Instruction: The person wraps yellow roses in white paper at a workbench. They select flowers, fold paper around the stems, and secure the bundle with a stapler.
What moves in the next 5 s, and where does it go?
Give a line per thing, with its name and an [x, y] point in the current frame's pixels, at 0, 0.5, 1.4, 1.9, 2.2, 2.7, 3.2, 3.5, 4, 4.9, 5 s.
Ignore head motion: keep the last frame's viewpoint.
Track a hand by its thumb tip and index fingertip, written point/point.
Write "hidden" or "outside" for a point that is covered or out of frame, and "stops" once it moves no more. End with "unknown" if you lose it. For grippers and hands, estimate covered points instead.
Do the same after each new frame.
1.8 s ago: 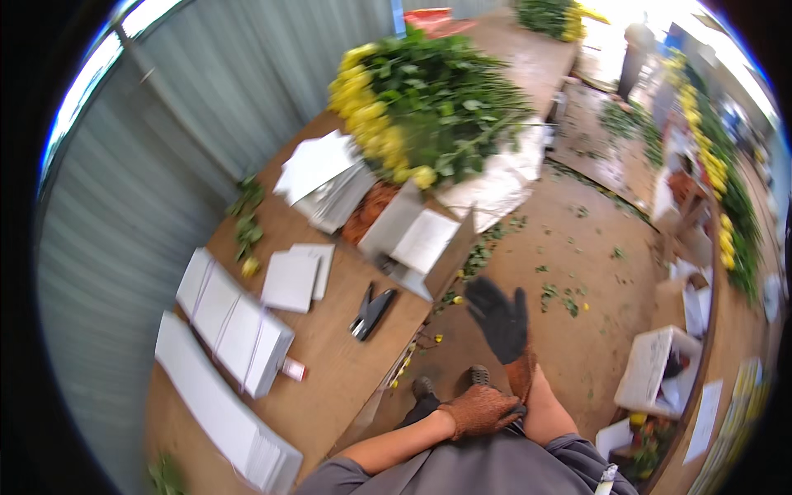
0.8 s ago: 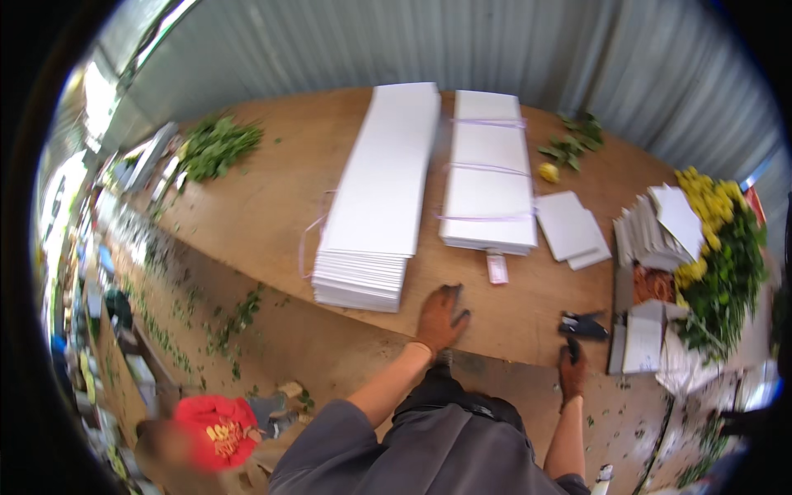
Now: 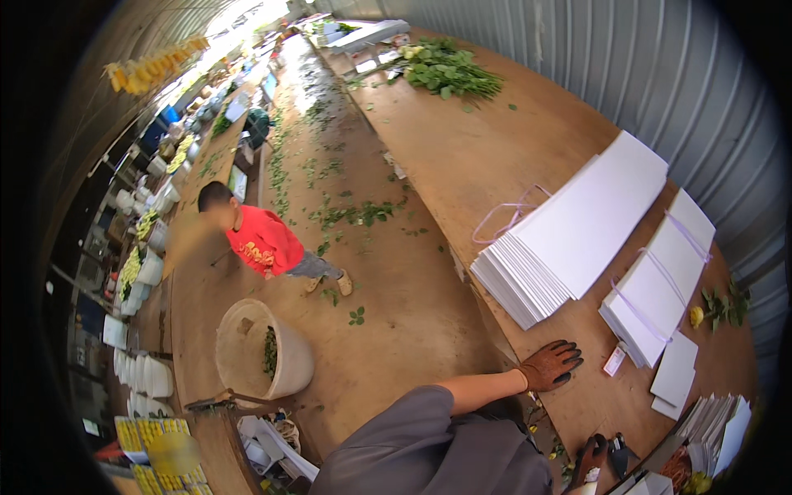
square white card: [734, 433] [734, 433] [735, 439] [649, 445] [608, 415] [580, 411] [614, 407] [605, 404] [655, 408] [615, 348] [618, 351]
long white wrapping paper sheet: [592, 213] [592, 213] [592, 213] [592, 213] [598, 206] [586, 249] [605, 297] [582, 345] [608, 369] [592, 369] [596, 370]
left hand: [567, 377]/[580, 358] [566, 378]/[580, 358] [593, 385]/[613, 357] [610, 409]/[634, 380] [550, 307]/[560, 263] [535, 346]/[554, 336] [553, 412]/[571, 402] [587, 370]/[599, 327] [595, 340]/[612, 321] [602, 331]/[599, 313] [601, 333]/[603, 307]
right hand: [591, 443]/[596, 437] [713, 441]/[726, 424] [717, 458]/[728, 446] [645, 481]/[646, 469] [579, 445]/[602, 431] [548, 442]/[571, 421] [589, 427]/[604, 418] [584, 428]/[587, 414] [636, 427]/[635, 411] [595, 377]/[607, 356] [590, 377]/[609, 358]

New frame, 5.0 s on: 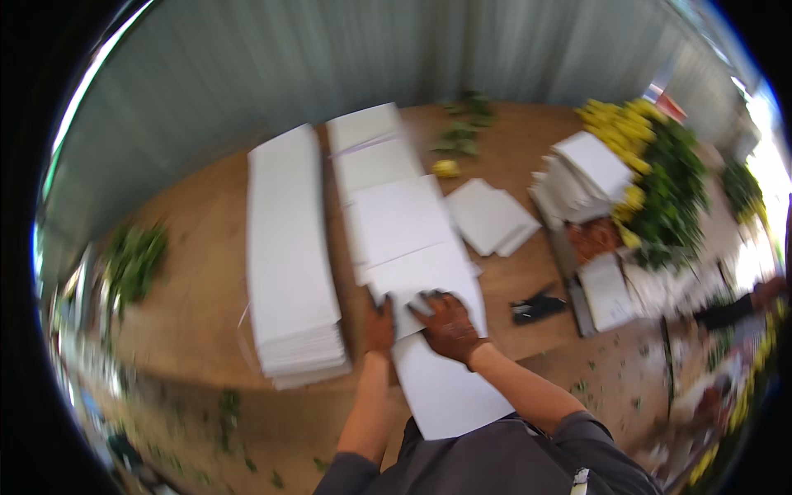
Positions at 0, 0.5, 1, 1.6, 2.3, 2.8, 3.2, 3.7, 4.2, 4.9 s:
square white card: [413, 287] [354, 256] [648, 314] [616, 322] [619, 316] [599, 293] [587, 300] hidden hidden [588, 293]
long white wrapping paper sheet: [431, 303] [397, 312] [612, 269] [603, 324] [597, 304] [590, 303] [587, 318] [576, 298] [572, 286] [557, 314]
left hand: [387, 297]/[365, 283] [314, 298]/[309, 266] [647, 378]/[642, 355] [611, 308]/[603, 291] [587, 332]/[586, 307] [584, 295]/[578, 291] [565, 301]/[551, 289] [547, 326]/[539, 318] [578, 311]/[570, 298] [609, 340]/[595, 317]
right hand: [423, 329]/[411, 306] [505, 366]/[503, 337] [627, 445]/[622, 433] [649, 404]/[642, 398] [649, 317]/[640, 281] [621, 296]/[603, 275] [607, 304]/[588, 281] [599, 307]/[589, 284] unknown

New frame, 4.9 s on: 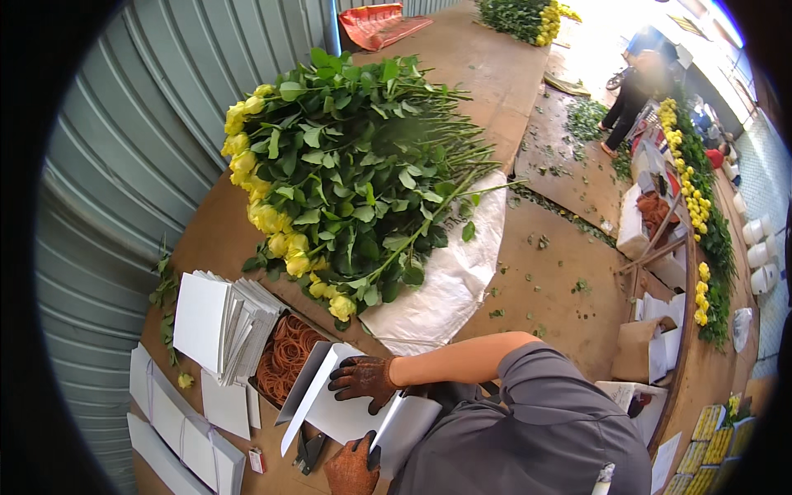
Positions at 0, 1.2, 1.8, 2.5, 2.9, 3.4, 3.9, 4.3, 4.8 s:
square white card: [346, 406] [343, 413] [350, 397] [346, 397] [343, 410] [330, 440] [307, 432] [306, 413] [306, 413]
long white wrapping paper sheet: [356, 415] [369, 412] [353, 396] [347, 390] [364, 404] [377, 399] [369, 403] [375, 409] [369, 405]
yellow rose: [398, 254] [385, 271] [408, 250] [408, 277] [397, 286] [377, 372] [387, 386] stops
left hand: [390, 458]/[368, 430] [383, 433]/[349, 406] [367, 428]/[337, 396] [357, 425]/[336, 395] [377, 430]/[342, 399] [368, 421]/[345, 393] [362, 425]/[352, 415] [384, 440]/[360, 422] [386, 436]/[340, 410]
right hand: [374, 409]/[337, 398] [360, 313]/[352, 297] [379, 285]/[366, 268] [386, 333]/[368, 312] [390, 339]/[363, 323] [372, 413]/[352, 409] [385, 408]/[368, 410] [351, 338]/[345, 333] [361, 211]/[340, 200]

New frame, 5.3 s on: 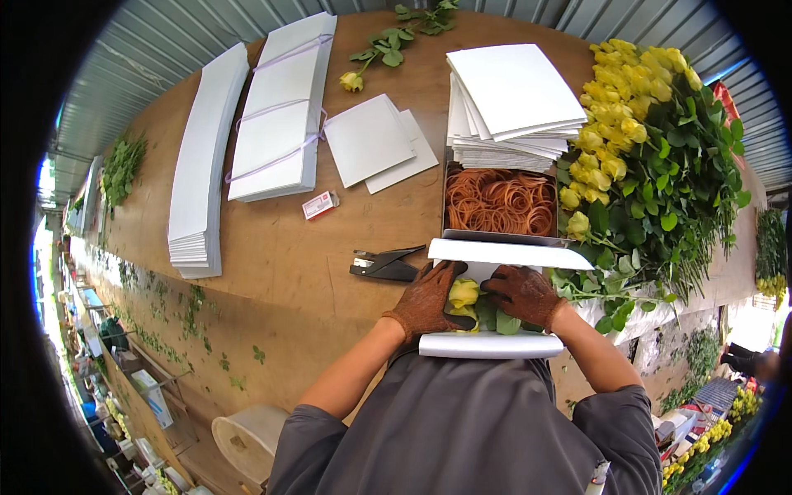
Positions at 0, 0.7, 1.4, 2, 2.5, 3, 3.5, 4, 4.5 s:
long white wrapping paper sheet: [495, 299] [478, 292] [478, 298] [480, 296] [479, 300] [492, 300] [487, 303] [498, 294] [508, 293]
yellow rose: [510, 322] [515, 309] [514, 312] [511, 312] [511, 312] [516, 312] [510, 318] [519, 313] [526, 315]
yellow rose: [507, 297] [512, 298] [510, 298] [508, 298] [507, 298] [513, 297] [505, 302] [515, 295] [524, 295]
yellow rose: hidden [632, 207] [724, 240] [609, 285] stops
yellow rose: hidden hidden [653, 231] [626, 265] [699, 263] [644, 304] [595, 310] [612, 220] [398, 39]
left hand: [468, 327]/[455, 260] [458, 328]/[468, 292] [458, 305]/[464, 286] [458, 302]/[460, 284] [457, 306]/[458, 285] [461, 304]/[464, 286] [463, 307]/[464, 287] [469, 303]/[469, 282] [475, 303]/[474, 281]
right hand: [495, 304]/[485, 288] [614, 206]/[615, 189] [712, 238]/[721, 221] [618, 269]/[616, 247] [700, 271]/[707, 254] [638, 298]/[642, 275] [590, 312]/[588, 292] [611, 223]/[604, 211] [369, 49]/[348, 40]

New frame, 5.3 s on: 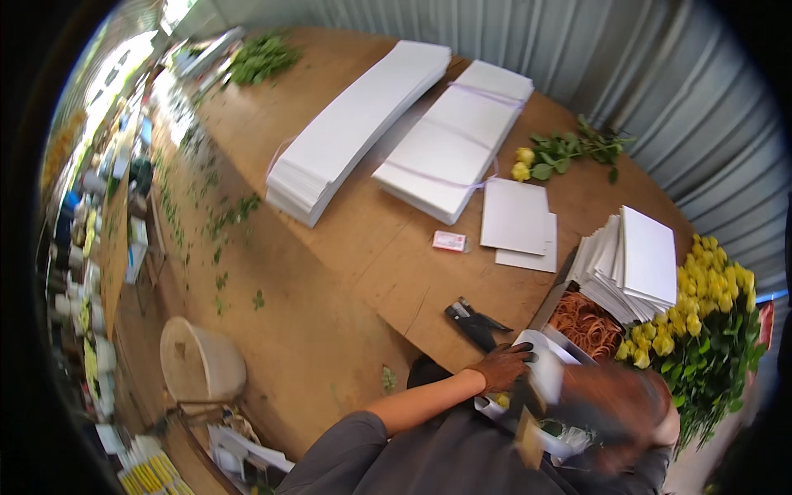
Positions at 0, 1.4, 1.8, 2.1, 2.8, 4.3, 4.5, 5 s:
long white wrapping paper sheet: [526, 384] [511, 389] [517, 387] [519, 386] [523, 393] [505, 387] [504, 385] [523, 383]
yellow rose: hidden [689, 332] [692, 336] [674, 365] [530, 391] [514, 396] [509, 397] [514, 382]
yellow rose: hidden hidden hidden hidden hidden [698, 410] [656, 393] [654, 401]
cigarette: [530, 427] [448, 263] stops
left hand: [515, 388]/[525, 373] [497, 387]/[503, 370] [502, 386]/[509, 371] [503, 383]/[515, 364] [510, 389]/[513, 351] [498, 368]/[505, 352] [495, 366]/[504, 350] [495, 380]/[509, 362]
right hand: [567, 441]/[541, 394] [602, 396]/[608, 386] [687, 340]/[698, 333] [676, 360]/[683, 349] [536, 389]/[534, 376] [692, 410]/[705, 394] [654, 403]/[681, 387] [518, 440]/[541, 421]

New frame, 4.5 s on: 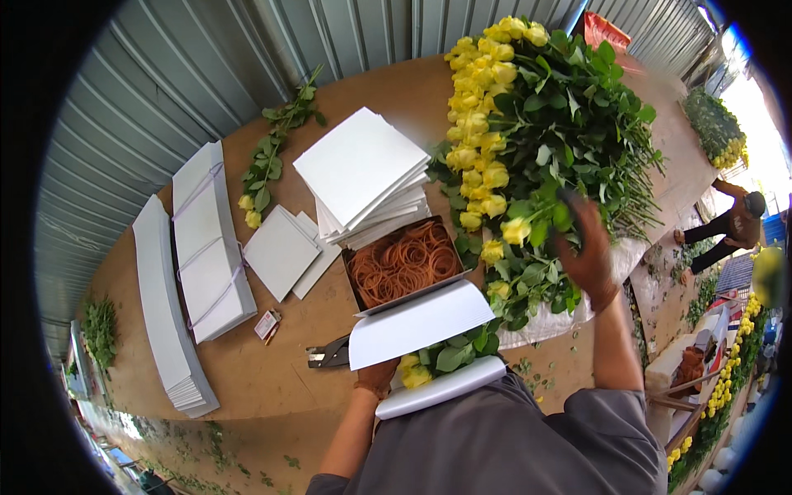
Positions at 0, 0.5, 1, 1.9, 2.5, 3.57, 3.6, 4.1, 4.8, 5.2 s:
long white wrapping paper sheet: [427, 349] [420, 346] [411, 374] [410, 382] [434, 370] [410, 357] [411, 355] [429, 349] stops
yellow rose: [460, 354] [451, 349] [441, 344] [439, 352] [461, 351] [451, 352] [451, 350] [461, 350] stops
yellow rose: [452, 345] [437, 335] [421, 323] [419, 329] [447, 335] [442, 336] [442, 337] [449, 334] stops
yellow rose: [551, 220] [557, 228] [557, 228] [557, 228] [557, 228] [557, 228] [557, 228] [601, 193] [528, 235] [552, 279]
left hand: [403, 345]/[395, 329] [411, 358]/[404, 335] [401, 354]/[387, 327] [393, 357]/[383, 326] [417, 362]/[400, 340] [401, 343]/[393, 326] [400, 345]/[392, 327] [408, 342]/[392, 319] stops
right hand: [551, 238]/[560, 197] [462, 394]/[455, 367] [519, 339]/[533, 298] [551, 283]/[568, 259] [558, 285]/[566, 261] [459, 395]/[446, 382] [462, 400]/[444, 385] [591, 202]/[592, 180] [520, 239]/[501, 219] [514, 132]/[509, 106]

